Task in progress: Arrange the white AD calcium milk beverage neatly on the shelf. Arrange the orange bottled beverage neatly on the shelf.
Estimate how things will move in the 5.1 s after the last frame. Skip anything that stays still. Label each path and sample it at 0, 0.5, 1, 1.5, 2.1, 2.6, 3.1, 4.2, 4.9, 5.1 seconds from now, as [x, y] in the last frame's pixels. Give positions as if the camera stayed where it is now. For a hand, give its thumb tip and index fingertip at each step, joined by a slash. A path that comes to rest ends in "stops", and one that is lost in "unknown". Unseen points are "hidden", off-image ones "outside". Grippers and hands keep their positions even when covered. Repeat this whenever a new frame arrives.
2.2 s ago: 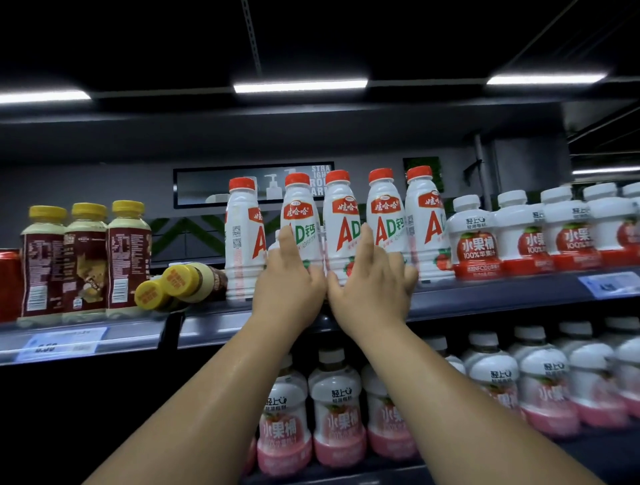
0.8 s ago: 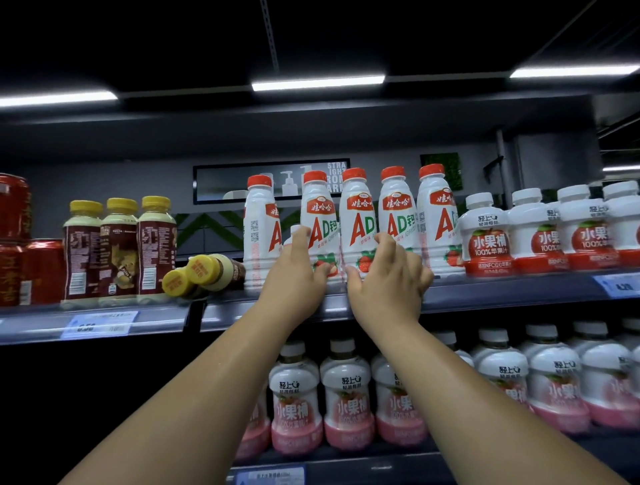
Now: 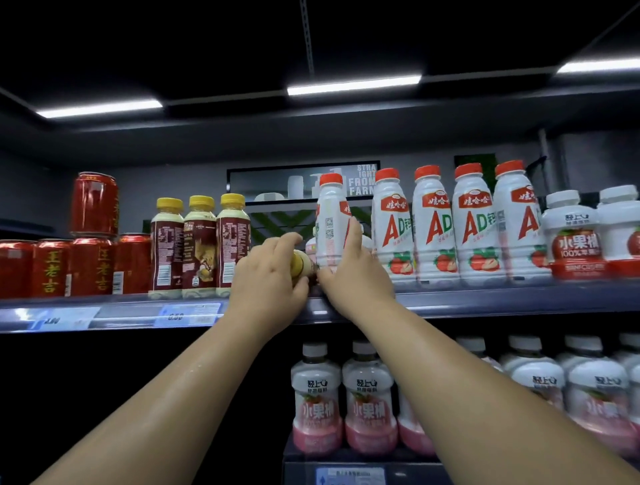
white AD calcium milk bottle: [333, 228] [333, 226] [341, 228] [342, 227] [355, 227] [359, 229] [359, 229] [359, 229] hidden hidden
left hand: [304, 280]/[297, 241] [311, 274]/[295, 238] [353, 247]/[328, 223] [369, 270]/[346, 221] [372, 261]/[345, 223] [434, 329]/[413, 261] outside outside outside outside
right hand: [323, 267]/[357, 217] [318, 264]/[360, 217] [346, 270]/[362, 222] [389, 274]/[402, 225] [387, 269]/[431, 217] [450, 326]/[461, 264] outside outside outside outside

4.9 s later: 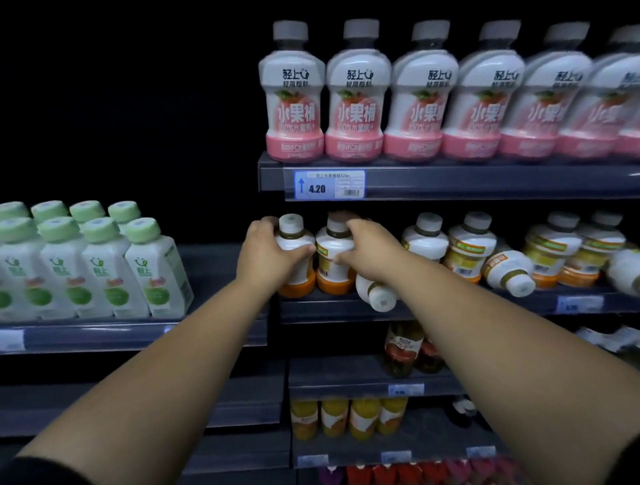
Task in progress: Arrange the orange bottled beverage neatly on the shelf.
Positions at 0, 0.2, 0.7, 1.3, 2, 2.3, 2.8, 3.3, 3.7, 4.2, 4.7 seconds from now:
white and orange juice bottle: [295, 256] [294, 255] [292, 257] [292, 259] [292, 259] [292, 258] [292, 257] [292, 258] [285, 252] [277, 246] [277, 246]
white and orange juice bottle: [376, 288] [376, 288] [376, 288] [376, 288] [376, 288] [376, 288] [376, 288] [376, 288] [375, 277] [374, 279] [381, 260]
left hand: [315, 245]/[283, 224] [303, 250]/[292, 227] [309, 258]/[295, 229] [304, 254]/[292, 213] [301, 254]/[292, 213] [301, 254]/[293, 214] [297, 252]/[295, 212] [297, 251]/[295, 213] [331, 261]/[331, 222] [345, 268]/[349, 238] [338, 267]/[338, 224]
right hand: [333, 255]/[340, 222] [334, 264]/[332, 219] [313, 255]/[331, 219] [333, 256]/[334, 208] [322, 265]/[324, 209] [325, 260]/[324, 210] [321, 259]/[325, 212] [330, 256]/[325, 209] [368, 301]/[360, 248] [378, 315]/[369, 282] [380, 236]/[384, 226]

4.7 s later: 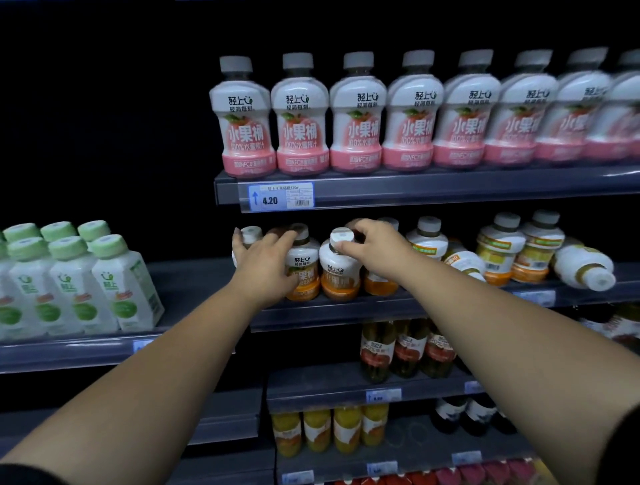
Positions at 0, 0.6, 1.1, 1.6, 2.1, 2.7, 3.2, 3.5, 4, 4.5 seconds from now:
white and orange juice bottle: [426, 245] [426, 245] [426, 245] [426, 245] [422, 258] stops
left hand: [299, 273]/[298, 233] [299, 270]/[300, 228] [302, 267]/[308, 241] [374, 260]/[365, 221] [413, 256]/[387, 215] [405, 263]/[386, 212] [404, 259]/[381, 215] [405, 258]/[382, 215] [405, 265]/[388, 217] [398, 257]/[387, 218]
right hand: [334, 242]/[340, 233] [334, 269]/[335, 221] [343, 263]/[340, 223] [403, 250]/[399, 214] [410, 263]/[415, 210] [422, 261]/[424, 207] [428, 262]/[417, 213] [426, 266]/[418, 212] [424, 262]/[424, 213] [429, 261]/[423, 215]

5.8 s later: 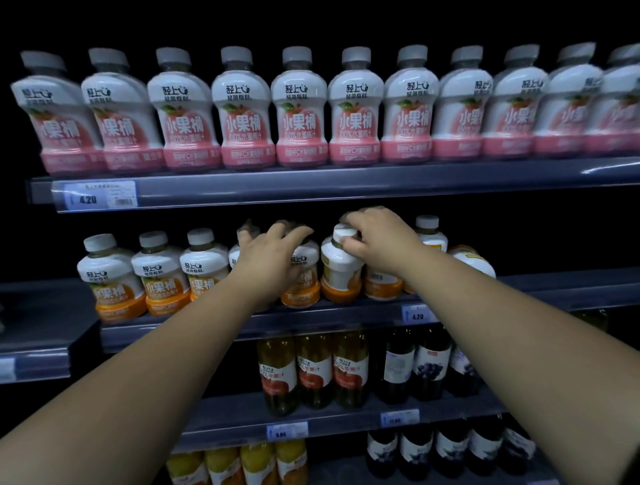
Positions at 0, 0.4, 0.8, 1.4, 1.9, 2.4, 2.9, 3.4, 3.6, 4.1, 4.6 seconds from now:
white and orange juice bottle: [384, 270] [384, 270] [384, 270] [384, 270] [384, 270] [391, 259] stops
white and orange juice bottle: [427, 245] [427, 245] [427, 245] [427, 245] [427, 245] [424, 256] stops
left hand: [306, 260]/[308, 223] [306, 259]/[304, 225] [308, 260]/[305, 227] [314, 260]/[312, 232] [383, 260]/[382, 222] [402, 252]/[397, 234] [402, 256]/[407, 233] [390, 259]/[396, 232] [387, 254]/[395, 225] [401, 256]/[397, 229] [386, 253]/[390, 230]
right hand: [339, 237]/[345, 224] [341, 234]/[339, 222] [333, 269]/[337, 220] [344, 269]/[344, 218] [419, 259]/[428, 209] [421, 254]/[424, 216] [425, 265]/[433, 220] [428, 262]/[427, 220] [430, 260]/[424, 221] [430, 253]/[419, 216] [425, 251]/[423, 216]

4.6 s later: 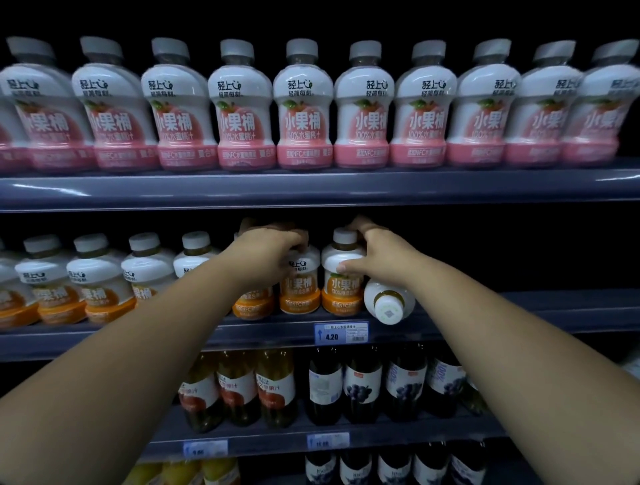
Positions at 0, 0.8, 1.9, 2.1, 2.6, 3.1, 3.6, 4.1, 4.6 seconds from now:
white and orange juice bottle: [389, 300] [386, 296] [391, 269] [390, 269] [391, 267] [389, 267] [388, 262] stops
left hand: [295, 266]/[303, 241] [349, 274]/[365, 244] [337, 276]/[364, 243] [342, 308]/[361, 262] [360, 344]/[373, 293] [361, 348]/[375, 292] [311, 347]/[317, 291] [255, 361]/[259, 306] [135, 327]/[143, 265]
right hand: [335, 265]/[342, 227] [389, 323]/[368, 284] [382, 299]/[404, 258] [373, 300]/[403, 271] [373, 302]/[407, 276] [380, 301]/[399, 276] [351, 337]/[355, 278] [280, 359]/[267, 302] [196, 334]/[202, 273]

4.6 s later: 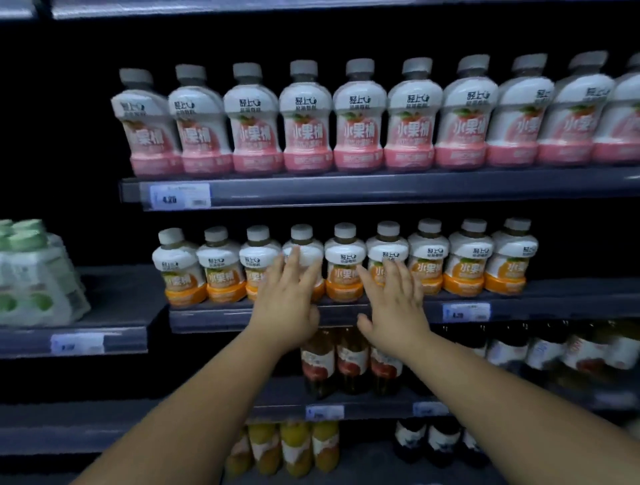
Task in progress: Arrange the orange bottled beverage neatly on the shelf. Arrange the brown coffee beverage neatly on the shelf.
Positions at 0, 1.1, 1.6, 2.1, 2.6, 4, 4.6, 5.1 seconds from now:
left hand: [313, 304]/[316, 252] outside outside outside outside outside outside outside
right hand: [358, 311]/[362, 259] [145, 133]/outside outside outside outside outside outside outside

